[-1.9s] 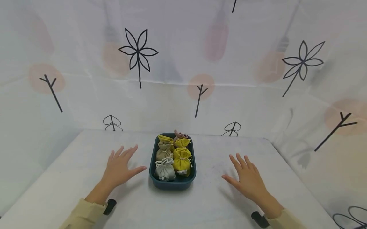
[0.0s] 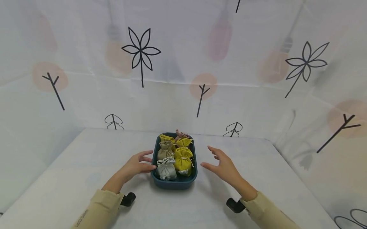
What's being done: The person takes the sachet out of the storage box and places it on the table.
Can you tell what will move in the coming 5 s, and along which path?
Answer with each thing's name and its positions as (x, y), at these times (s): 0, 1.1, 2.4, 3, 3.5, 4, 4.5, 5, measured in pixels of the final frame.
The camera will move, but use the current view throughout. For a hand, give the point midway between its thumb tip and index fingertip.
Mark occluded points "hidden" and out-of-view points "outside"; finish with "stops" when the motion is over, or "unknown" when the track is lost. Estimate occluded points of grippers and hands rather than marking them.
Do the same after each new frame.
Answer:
yellow drawstring sachet with white flower: (183, 162) (183, 162) (183, 162) (183, 162) (185, 157) (187, 152) (194, 147) (208, 146)
right hand: (209, 155) (196, 150) (188, 153) (191, 151) (193, 145) (197, 138) (204, 133) (219, 131)

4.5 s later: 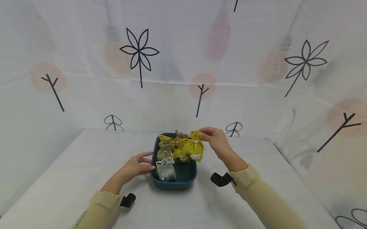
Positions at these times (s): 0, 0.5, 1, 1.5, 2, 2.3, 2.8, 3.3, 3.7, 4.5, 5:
yellow drawstring sachet with white flower: (193, 148) (207, 146) (210, 146) (211, 149) (212, 152) stops
right hand: (203, 133) (218, 131) (222, 131) (222, 135) (223, 140) (223, 140) (227, 139) (230, 140) (226, 142) (216, 144) (209, 144)

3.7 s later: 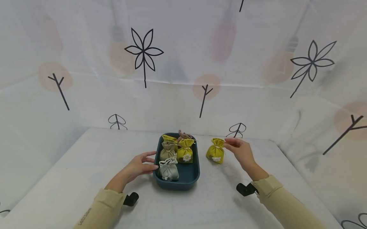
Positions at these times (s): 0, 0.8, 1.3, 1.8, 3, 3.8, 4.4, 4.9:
right hand: (230, 143) (219, 145) (212, 144) (207, 144) (197, 139) (193, 144) stops

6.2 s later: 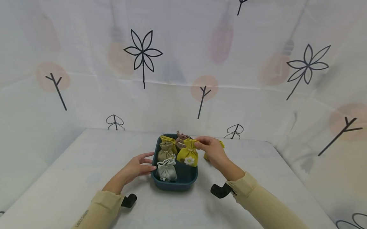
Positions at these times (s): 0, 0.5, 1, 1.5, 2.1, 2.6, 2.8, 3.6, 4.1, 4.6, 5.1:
yellow drawstring sachet with white flower: (188, 154) (199, 159) (210, 163) (218, 166) (229, 167) (233, 163) (232, 161) stops
right hand: (199, 143) (211, 147) (224, 152) (232, 154) (243, 155) (247, 151) (246, 149) (247, 148) (249, 150) (242, 150) (231, 150)

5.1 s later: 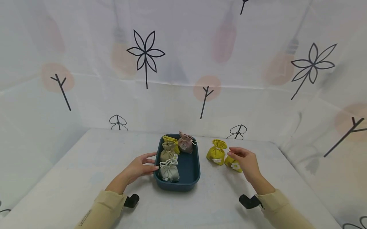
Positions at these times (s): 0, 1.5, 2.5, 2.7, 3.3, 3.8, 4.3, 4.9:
right hand: (234, 150) (208, 143) (199, 137) (197, 135) (192, 134) (191, 136) (190, 136) (195, 135)

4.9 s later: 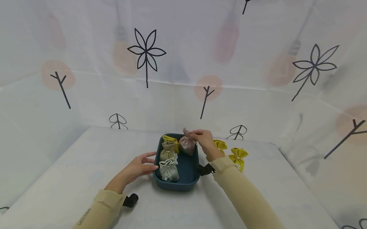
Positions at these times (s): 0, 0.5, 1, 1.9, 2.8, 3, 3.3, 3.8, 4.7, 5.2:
dusty pink drawstring sachet: (187, 144) (187, 144) (190, 146) (207, 159) (218, 166) stops
right hand: (195, 135) (196, 133) (201, 135) (220, 148) (233, 156) (233, 156) (232, 158) (236, 157) (225, 155) (217, 151)

